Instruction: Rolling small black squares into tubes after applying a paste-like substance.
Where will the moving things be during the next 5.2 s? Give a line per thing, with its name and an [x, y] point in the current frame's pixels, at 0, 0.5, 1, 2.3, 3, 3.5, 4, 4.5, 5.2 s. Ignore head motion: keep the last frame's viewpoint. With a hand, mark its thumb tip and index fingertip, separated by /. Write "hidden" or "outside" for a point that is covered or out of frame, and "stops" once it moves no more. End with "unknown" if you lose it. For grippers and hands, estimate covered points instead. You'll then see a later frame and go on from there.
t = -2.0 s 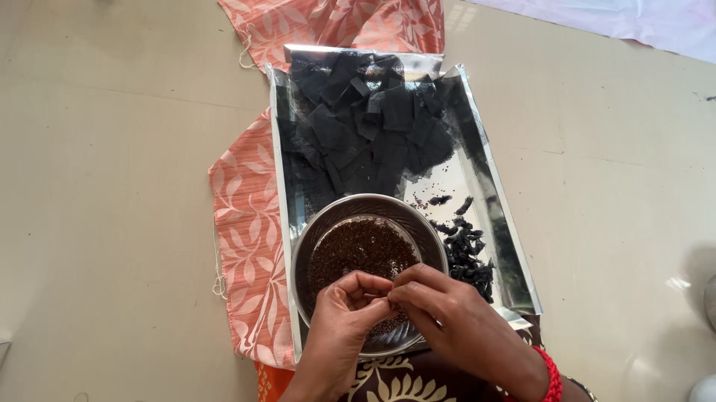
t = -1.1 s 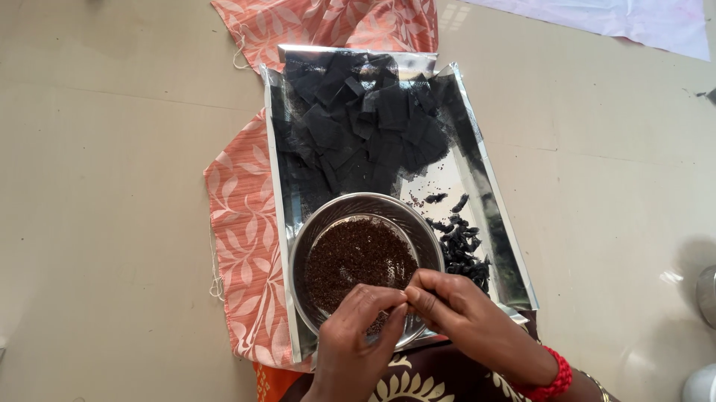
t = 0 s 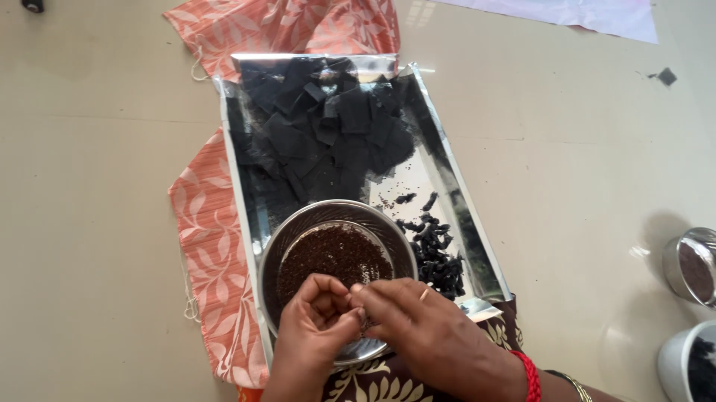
small black fabric square: [360, 313] [376, 313] [371, 322] hidden hidden hidden hidden hidden hidden
small black fabric square: hidden hidden hidden [296, 135] [336, 247] [294, 248] [317, 246] [338, 254] [370, 262]
left hand: [360, 312]/[347, 294] [375, 325]/[365, 316] [364, 322]/[352, 299] [364, 282]/[365, 276] [334, 249]/[345, 246] [282, 254]/[278, 239] [307, 248]/[311, 236] [327, 252]/[332, 238] [366, 256]/[379, 246]
right hand: [376, 342]/[357, 290] [384, 308]/[400, 340] [387, 338]/[386, 318] [274, 145]/[293, 135] [368, 282]/[353, 264] [444, 186]/[445, 167] [376, 267]/[360, 254] [364, 318]/[355, 306] [387, 257]/[376, 246]

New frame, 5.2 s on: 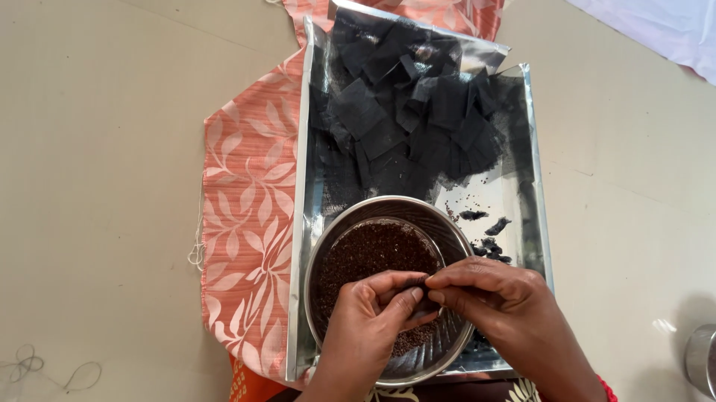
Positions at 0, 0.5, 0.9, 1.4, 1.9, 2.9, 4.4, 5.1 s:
small black fabric square: [418, 296] [418, 297] [416, 295] [414, 291] [412, 297] [424, 316] [436, 317] [453, 321]
left hand: [417, 288]/[431, 279] [412, 295]/[429, 279] [412, 293]/[430, 282] [404, 285]/[419, 273] [408, 292]/[423, 278] [410, 313]/[416, 308] [424, 328]/[428, 315] [432, 329]/[430, 298]
right hand: [441, 298]/[431, 280] [447, 300]/[433, 285] [447, 303]/[433, 282] [463, 312]/[451, 291] [448, 325]/[426, 291] [448, 331]/[442, 316] [444, 335]/[448, 320] [460, 322]/[453, 310]

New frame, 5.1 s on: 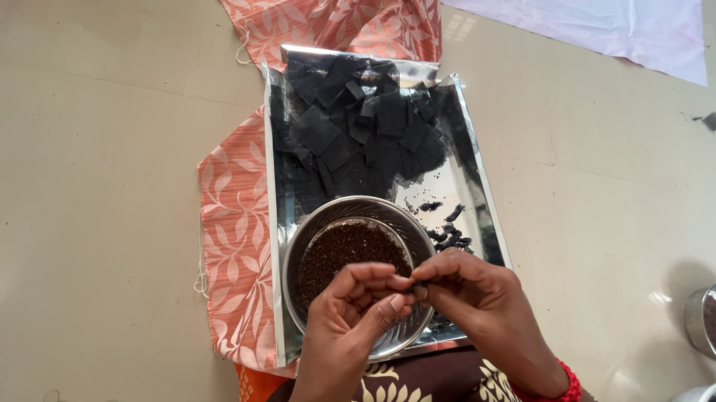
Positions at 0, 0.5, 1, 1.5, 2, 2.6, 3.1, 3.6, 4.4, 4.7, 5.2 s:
small black fabric square: [417, 289] [407, 300] [409, 301] [409, 302] [410, 299] [410, 308] [407, 306] [403, 310] [400, 306] [410, 309] [407, 305]
left hand: [398, 298]/[395, 273] [398, 299]/[401, 292] [401, 300]/[400, 292] [400, 303]/[402, 297] [394, 301]/[393, 291] [401, 311]/[400, 301] [404, 311]/[401, 304] [398, 313]/[390, 301] [396, 307]/[388, 293] [403, 317]/[393, 307] [396, 306]/[382, 289]
right hand: [425, 290]/[417, 280] [413, 303]/[410, 296] [417, 303]/[411, 297] [425, 310]/[411, 299] [422, 315]/[407, 281] [422, 319]/[416, 313] [420, 308]/[417, 294] [425, 330]/[408, 298] [408, 361]/[395, 295] [419, 323]/[429, 319] [415, 325]/[406, 284]

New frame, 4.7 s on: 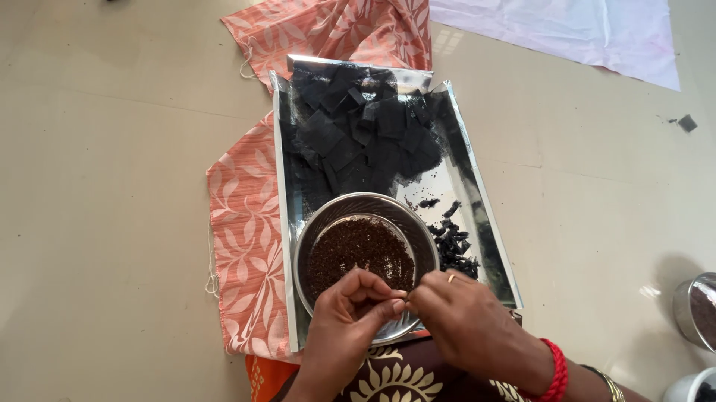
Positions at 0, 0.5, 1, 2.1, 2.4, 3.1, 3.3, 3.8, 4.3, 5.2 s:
small black fabric square: hidden hidden hidden hidden hidden hidden [413, 133] [405, 130] [387, 249] [366, 265]
sheer black fabric square: hidden hidden hidden hidden hidden hidden hidden [410, 133] [395, 251] [422, 198]
left hand: [399, 306]/[390, 298] [392, 296]/[379, 281] [405, 308]/[401, 299] [390, 289]/[389, 265] [389, 289]/[397, 286] [386, 286]/[389, 277] [391, 288]/[395, 282] [385, 279]/[389, 273] [360, 248]/[369, 248] [350, 257]/[359, 248]
right hand: [414, 313]/[424, 310] [411, 312]/[401, 274] [414, 302]/[427, 317] [417, 296]/[418, 294] [416, 304]/[413, 292] [465, 248]/[462, 239] [419, 177]/[400, 168] [410, 154]/[409, 151] [412, 240]/[402, 242] [390, 307]/[376, 300]

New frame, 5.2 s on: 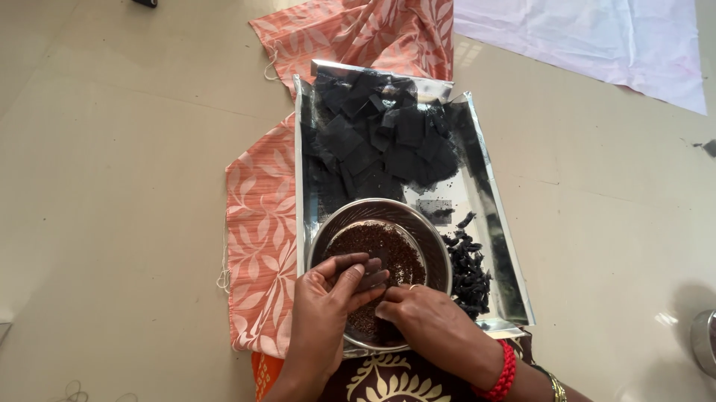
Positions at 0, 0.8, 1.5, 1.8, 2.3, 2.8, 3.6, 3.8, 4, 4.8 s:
small black fabric square: [373, 274] [395, 290] [395, 292] [397, 290] [397, 289] [404, 287] [406, 280] [409, 286] [407, 290] [411, 292]
left hand: [357, 265]/[367, 256] [391, 289]/[408, 279] [389, 289]/[406, 279] [381, 281]/[399, 271] [387, 284]/[404, 278] [389, 287]/[398, 280] [397, 291]/[400, 284] [402, 296]/[404, 284] stops
right hand: [394, 317]/[381, 309] [415, 285]/[405, 279] [426, 285]/[413, 279] [444, 290]/[426, 272] [419, 297]/[407, 282] [421, 292]/[414, 283] [419, 291]/[412, 270] [416, 293]/[412, 284] [411, 301]/[412, 295] [418, 298]/[410, 287]

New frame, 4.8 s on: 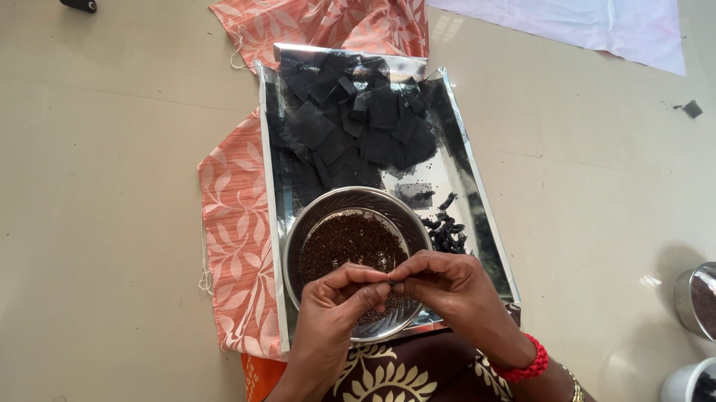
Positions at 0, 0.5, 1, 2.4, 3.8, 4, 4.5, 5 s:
small black fabric square: [393, 284] [393, 283] [391, 287] [399, 286] [379, 288] [394, 294] [404, 295] [401, 308]
left hand: [383, 288]/[387, 279] [382, 282]/[377, 271] [385, 289]/[388, 277] [390, 295]/[393, 289] [381, 290]/[374, 285] [388, 297]/[380, 289] [400, 306]/[393, 298] [396, 311]/[385, 288]
right hand: [401, 288]/[392, 278] [401, 283]/[393, 276] [400, 291]/[393, 282] [409, 300]/[413, 290] [394, 335]/[377, 279] [411, 326]/[394, 278] [418, 297]/[426, 308] [417, 338]/[405, 298]

